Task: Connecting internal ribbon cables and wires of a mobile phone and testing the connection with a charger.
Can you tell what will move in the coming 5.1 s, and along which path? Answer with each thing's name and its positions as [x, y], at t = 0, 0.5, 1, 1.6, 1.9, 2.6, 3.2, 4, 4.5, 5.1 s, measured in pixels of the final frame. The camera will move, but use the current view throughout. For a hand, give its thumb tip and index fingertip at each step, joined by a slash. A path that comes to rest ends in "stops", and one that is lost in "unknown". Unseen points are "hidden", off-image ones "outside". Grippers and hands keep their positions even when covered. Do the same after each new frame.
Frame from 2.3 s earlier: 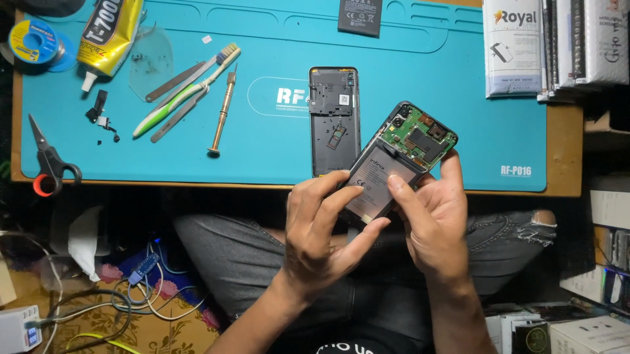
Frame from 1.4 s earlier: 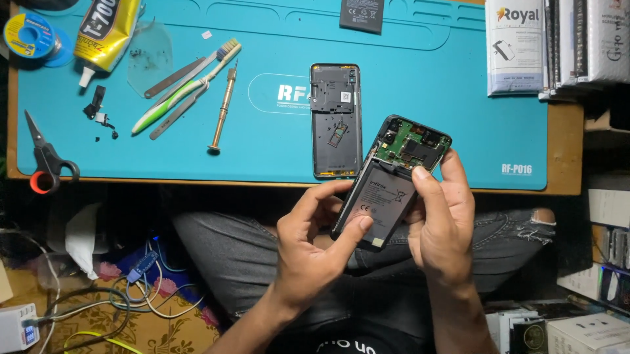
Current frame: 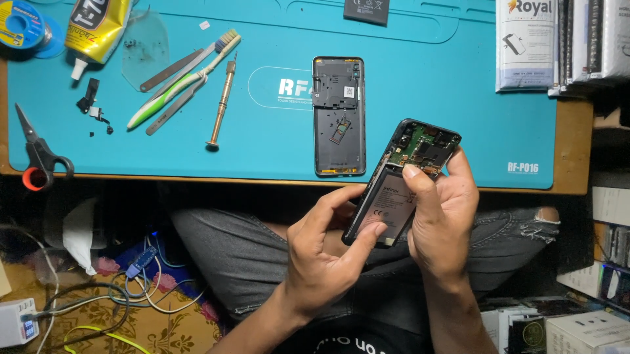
opened smartphone with cracked screen: [402, 183] [398, 181] [396, 179] [396, 179] [396, 179] [377, 181] [368, 187] [368, 190] [357, 192] [366, 179]
left hand: [383, 224]/[363, 187] [380, 223]/[361, 183] [376, 220]/[358, 180] [378, 220]/[360, 179] [379, 220]/[359, 180] [355, 175]/[346, 166] [348, 173]/[340, 173] [348, 181]/[338, 180] [337, 172]/[331, 175] [345, 199]/[331, 172]
right hand: [409, 164]/[419, 143] [408, 163]/[416, 138] [406, 162]/[415, 135] [406, 160]/[417, 136] [405, 158]/[413, 135] [375, 167]/[386, 142] [364, 181]/[376, 147] [366, 174]/[373, 150] [380, 179]/[364, 151] [385, 160]/[377, 138]

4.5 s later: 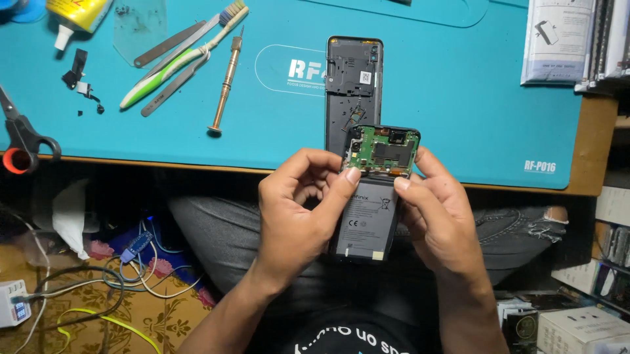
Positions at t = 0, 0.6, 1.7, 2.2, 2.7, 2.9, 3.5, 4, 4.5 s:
opened smartphone with cracked screen: [374, 192] [384, 177] [129, 225] [77, 258] [114, 237] [118, 234] [93, 251] [100, 244] [102, 246]
left hand: [355, 170]/[348, 173] [361, 199]/[346, 168] [128, 329]/[73, 290] [69, 283]/[63, 279] outside outside outside outside outside
right hand: [400, 178]/[382, 146] [405, 158]/[397, 132] [139, 234]/[157, 228] [78, 264]/[65, 245] [120, 240]/[107, 222] [125, 239]/[112, 217] [94, 257]/[74, 233] [102, 249]/[85, 225] [105, 251]/[89, 229]

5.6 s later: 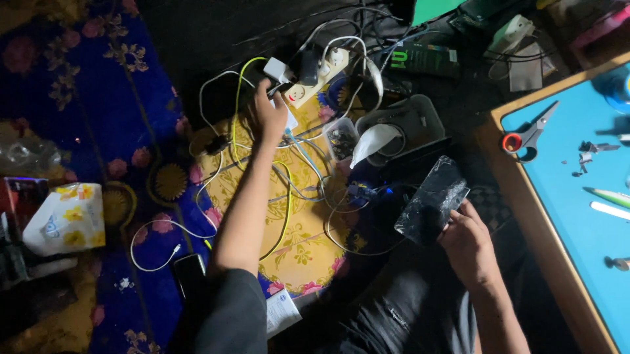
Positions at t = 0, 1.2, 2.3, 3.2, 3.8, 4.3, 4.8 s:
small white wall charger adapter: [277, 70] [281, 73] [276, 77] [278, 80] [265, 79] [264, 69] [286, 82]
left hand: [275, 94]/[269, 82] [277, 58]/[274, 69] [259, 65]/[258, 74] [268, 77]/[265, 77] [250, 82]/[255, 88] [264, 80]/[249, 61] [284, 73]/[276, 75]
right hand: [448, 211]/[443, 185] [456, 206]/[440, 188] [447, 201]/[444, 177] stops

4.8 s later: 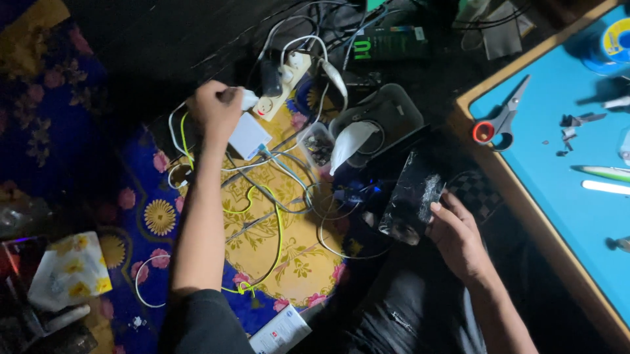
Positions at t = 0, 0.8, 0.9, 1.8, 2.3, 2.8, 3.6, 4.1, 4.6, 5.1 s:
opened smartphone with cracked screen: [411, 198] [411, 201] [411, 201] [413, 198] [414, 199] [416, 200] [420, 206] stops
small white wall charger adapter: [246, 99] [257, 96] [257, 95] [254, 98] [259, 97] [260, 102] stops
light blue USB cable: [282, 169] [282, 169] [282, 169] [282, 169] [282, 169] [282, 169] [282, 169] [282, 169] [282, 169] [293, 176]
left hand: [242, 91]/[235, 95] [267, 95]/[252, 87] [267, 96]/[254, 89] [264, 98]/[254, 97] [268, 101]/[259, 93] [280, 140]/[277, 138] [267, 161]/[264, 157] [268, 157]/[265, 154] [272, 153]/[264, 152] [271, 153]/[262, 151]
right hand: [425, 200]/[420, 181] [433, 210]/[419, 186] [431, 210]/[419, 187] [435, 207]/[421, 186] [435, 208]/[423, 186] [434, 207]/[429, 185] [437, 215]/[431, 187] stops

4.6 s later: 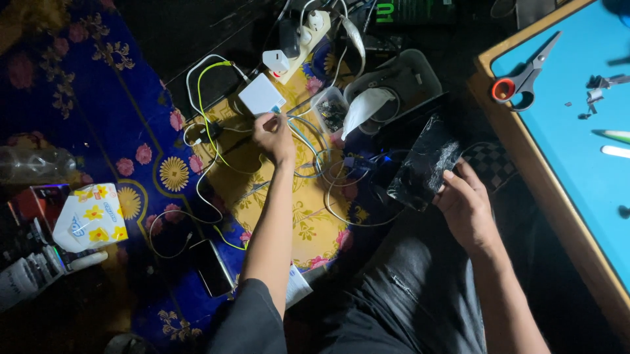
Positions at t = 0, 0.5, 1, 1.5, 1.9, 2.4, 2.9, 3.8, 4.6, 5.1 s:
opened smartphone with cracked screen: [425, 162] [427, 163] [426, 162] [425, 164] [426, 162] [427, 162] [430, 164] [429, 163] [476, 220] [470, 218]
light blue USB cable: [300, 136] [302, 138] [305, 141] [305, 141] [301, 138] [250, 138] [210, 197] [297, 135] [286, 137] [307, 141]
left hand: [283, 114]/[275, 112] [282, 115]/[273, 112] [281, 112]/[276, 109] [279, 116]/[273, 112] [284, 118]/[276, 118] [203, 122]/[197, 118] outside [276, 126]/[269, 124] [280, 117]/[274, 116] [302, 129]/[288, 130]
right hand: [442, 169]/[439, 141] [442, 170]/[441, 143] [446, 171]/[444, 145] [445, 170]/[443, 144] [446, 171]/[443, 146] [448, 170]/[446, 144] [456, 178]/[446, 154] [443, 172]/[444, 148] [479, 224]/[503, 204] [341, 161]/[348, 142]

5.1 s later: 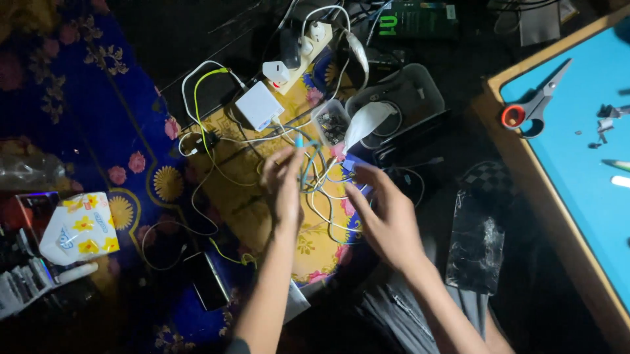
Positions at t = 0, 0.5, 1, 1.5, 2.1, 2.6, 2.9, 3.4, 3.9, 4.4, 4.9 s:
square white USB charging hub: [260, 106] [262, 105] [254, 119] [265, 136] [263, 138] [250, 96] [254, 95] [254, 95] [254, 94] [263, 103] [255, 103]
light blue USB cable: [307, 157] [331, 172] [304, 152] [293, 160] [287, 159] [279, 130] stops
left hand: [303, 147]/[289, 147] [266, 131]/[245, 88] [267, 143]/[238, 105] [273, 163]/[244, 127] [269, 169]/[241, 126] [255, 119]/[239, 95] [259, 118]/[247, 113] [245, 112]/[249, 110] [261, 110]/[229, 94] [273, 125]/[243, 98] [264, 126]/[231, 97]
right hand: [345, 186]/[352, 165] [338, 171]/[337, 170] [297, 165]/[303, 158] [289, 161]/[293, 153] [283, 160]/[284, 154] [346, 207]/[348, 197] [349, 223]/[349, 208] [353, 227]/[353, 215] stops

